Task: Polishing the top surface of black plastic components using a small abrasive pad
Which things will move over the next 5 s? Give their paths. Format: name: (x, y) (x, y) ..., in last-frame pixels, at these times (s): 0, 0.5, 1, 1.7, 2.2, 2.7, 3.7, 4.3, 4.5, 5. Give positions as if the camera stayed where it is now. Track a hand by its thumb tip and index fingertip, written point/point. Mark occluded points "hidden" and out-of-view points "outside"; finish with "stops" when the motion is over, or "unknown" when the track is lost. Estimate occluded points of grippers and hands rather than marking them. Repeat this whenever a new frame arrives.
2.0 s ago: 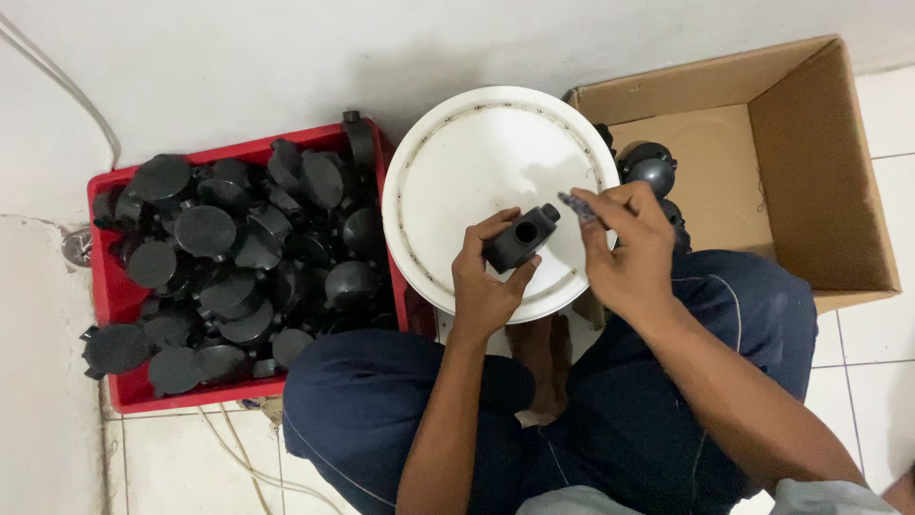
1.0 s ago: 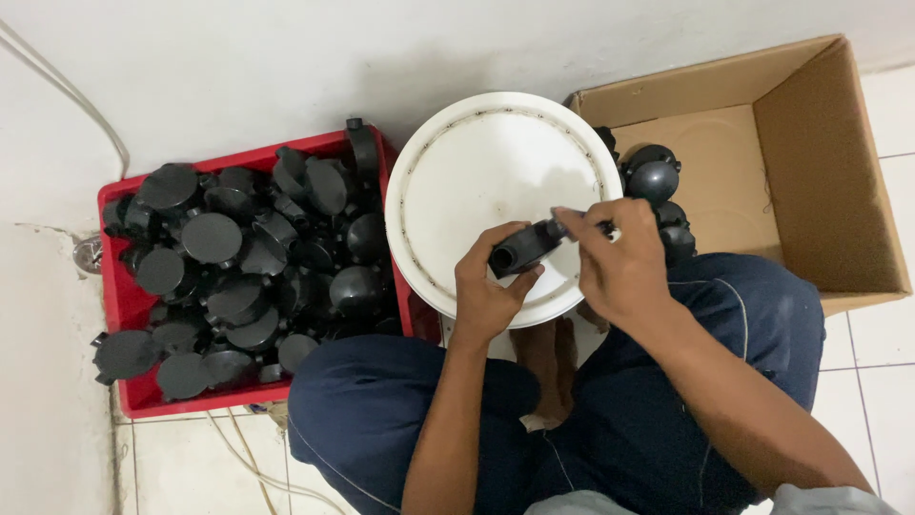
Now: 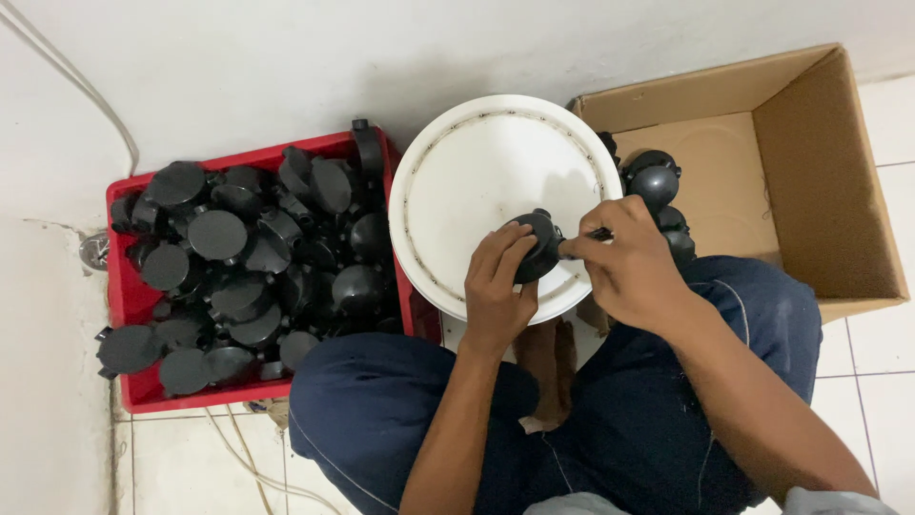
small gray abrasive pad: (568, 249) (596, 218) (601, 260) (552, 232) (543, 233) (587, 215) (556, 234) (521, 231) (529, 274) (517, 264)
left hand: (533, 260)/(537, 238) (545, 261)/(515, 231) (532, 254)/(540, 254) (542, 258)/(523, 229) (535, 254)/(519, 223) (535, 260)/(503, 218) (541, 274)/(550, 257) (547, 285)/(506, 213) (535, 276)/(504, 215) (539, 279)/(503, 213)
right hand: (586, 243)/(569, 256) (623, 215)/(590, 205) (600, 245)/(581, 237) (575, 245)/(552, 226) (559, 257)/(529, 242) (608, 226)/(582, 201) (580, 241)/(558, 227) (539, 242)/(521, 231) (547, 283)/(527, 279) (533, 268)/(518, 262)

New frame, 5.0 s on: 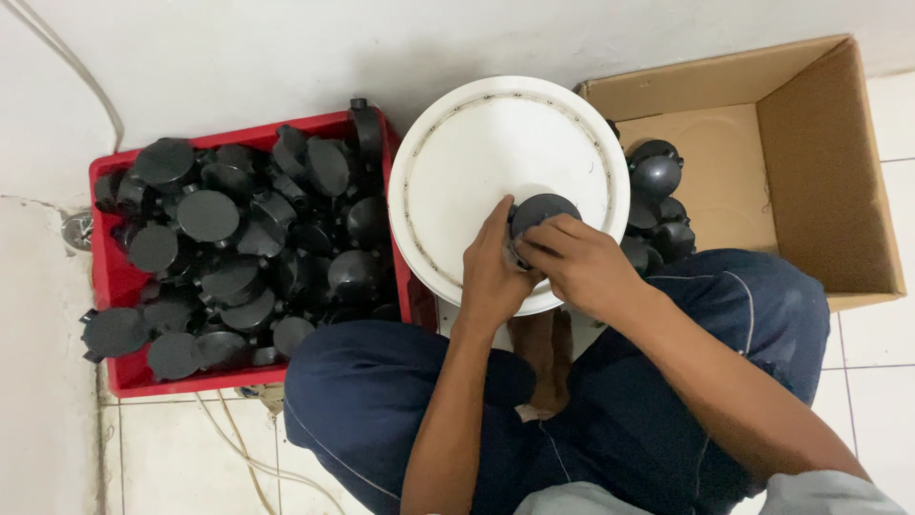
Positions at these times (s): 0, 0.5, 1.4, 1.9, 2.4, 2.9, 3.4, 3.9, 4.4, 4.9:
black round plastic component: (543, 223) (532, 229) (545, 229) (545, 226) (518, 208) (691, 256) (655, 251) (635, 252) (624, 261) (624, 261)
small gray abrasive pad: (518, 252) (515, 218) (553, 230) (555, 269) (569, 215) stops
left hand: (542, 268)/(507, 198) (548, 272)/(509, 199) (555, 272)/(513, 198) (550, 267)/(509, 199) (543, 238)/(492, 186) (684, 269)/(658, 234) (643, 275)/(648, 277) (650, 265)/(620, 237) (636, 286)/(630, 264) (487, 330)/(495, 321)
right hand: (537, 256)/(522, 250) (532, 231)/(517, 223) (574, 243)/(553, 230) (575, 268)/(557, 274) (584, 240)/(588, 190) (715, 274)/(748, 235) (677, 252)/(692, 244) (660, 248)/(676, 232) (656, 250)/(670, 227) (595, 315)/(609, 294)

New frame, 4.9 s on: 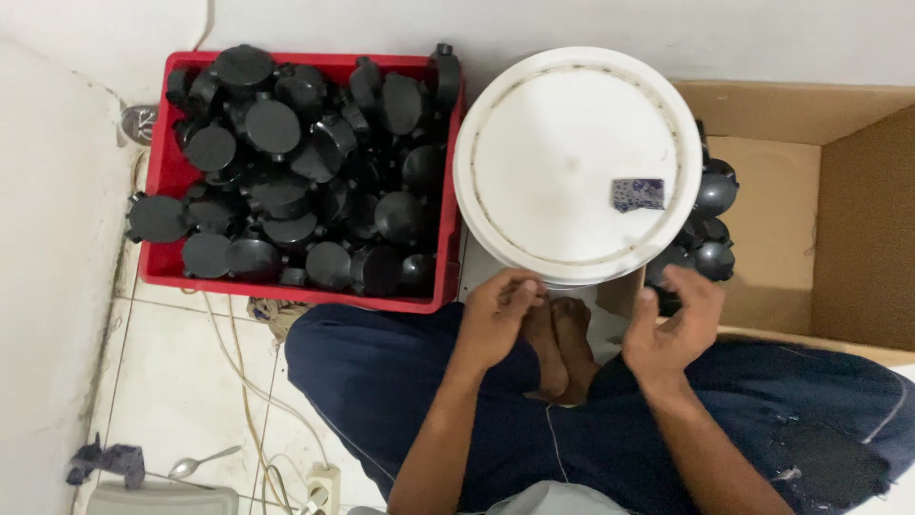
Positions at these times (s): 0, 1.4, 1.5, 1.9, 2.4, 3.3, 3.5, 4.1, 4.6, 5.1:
small gray abrasive pad: (638, 195) (638, 195) (638, 195) (638, 195) (632, 192) (594, 202) (552, 189) (600, 244) (600, 266) (607, 288)
black round plastic component: (376, 270) (390, 258) (414, 250) (551, 214) (575, 208) (573, 210) (567, 208) (582, 205) stops
left hand: (535, 283)/(543, 279) (385, 282)/(360, 261) (402, 276)/(389, 263) (538, 250)/(538, 228) (552, 247)/(570, 217) (586, 264)/(551, 163) (576, 255)/(543, 161) (589, 244)/(593, 218) (597, 252)/(600, 257) (602, 274)/(605, 262)
right hand: (649, 288)/(669, 269) (404, 265)/(410, 228) (422, 266)/(434, 222) (565, 239)/(597, 208) (649, 217)/(636, 196) (616, 223)/(599, 203) (570, 212)/(554, 197) (622, 252)/(623, 227) (609, 267)/(613, 269) (609, 273)/(608, 268)

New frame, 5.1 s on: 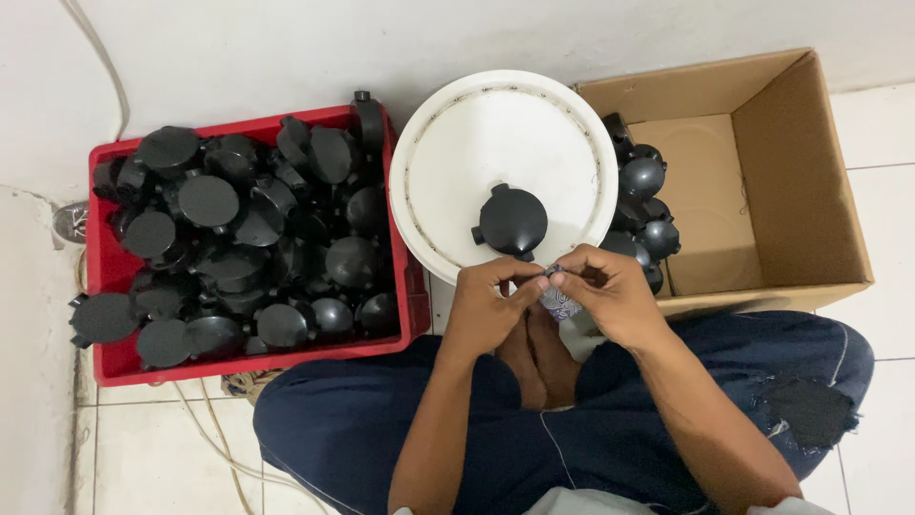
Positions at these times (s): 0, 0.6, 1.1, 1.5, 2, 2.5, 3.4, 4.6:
small gray abrasive pad: (559, 290) (543, 189) (526, 206) (507, 241) (483, 226) (493, 232) (511, 241) (508, 241)
left hand: (546, 281)/(546, 269) (534, 266)/(472, 194) (528, 267)/(465, 194) (521, 262)/(459, 193) (513, 260)/(455, 197) (520, 267)/(455, 196) (517, 267)/(449, 194) (510, 260)/(451, 193)
right hand: (553, 278)/(551, 274) (551, 196)/(546, 185) (545, 226)/(527, 210) (520, 263)/(501, 250) (504, 242)/(484, 234) (508, 216)/(487, 205) (530, 264)/(505, 253) (525, 267)/(503, 258)

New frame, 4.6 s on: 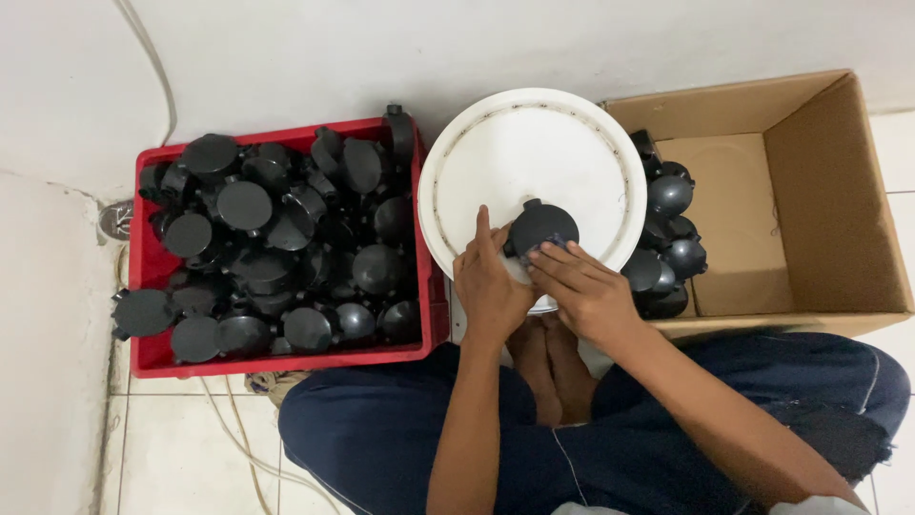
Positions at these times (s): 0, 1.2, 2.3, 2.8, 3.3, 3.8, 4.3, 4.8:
small gray abrasive pad: (533, 255) (538, 252) (521, 241) (530, 204) (560, 241) (541, 246) (528, 209) (554, 217)
right hand: (551, 282)/(528, 272) (554, 278)/(531, 268) (536, 264)/(515, 250) (548, 229)/(526, 213) (580, 262)/(554, 249) (551, 278)/(527, 266) (537, 237)/(514, 226) (574, 235)/(553, 219)

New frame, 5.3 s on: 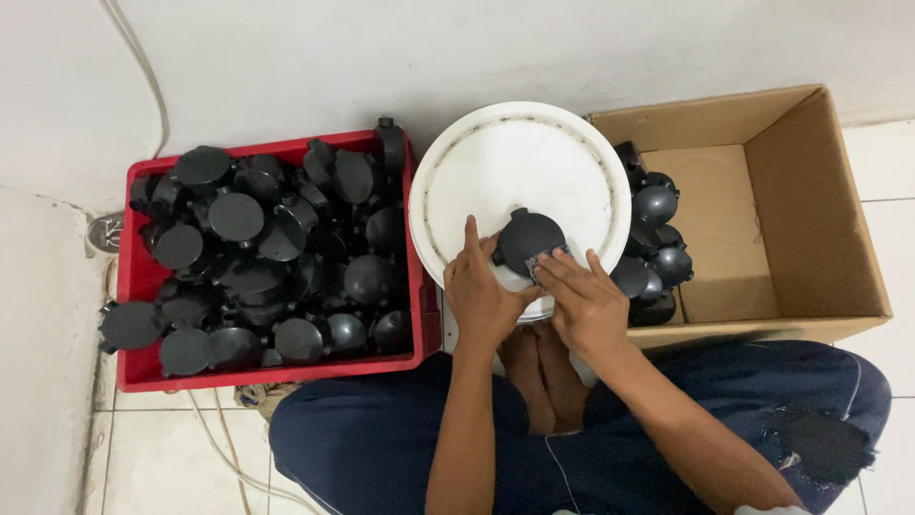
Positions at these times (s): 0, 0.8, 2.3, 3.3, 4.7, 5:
small gray abrasive pad: (539, 265) (546, 239) (572, 262) (592, 230) (582, 218) (558, 221)
left hand: (535, 290)/(469, 218) (534, 283)/(473, 211) (535, 287)/(477, 215) (565, 264)/(527, 213) (538, 253)/(514, 218) (539, 256)/(520, 225)
right hand: (558, 287)/(534, 272) (565, 257)/(542, 246) (586, 266)/(582, 249) (599, 234)/(597, 217) (595, 225)/(587, 206) (569, 231)/(562, 214)

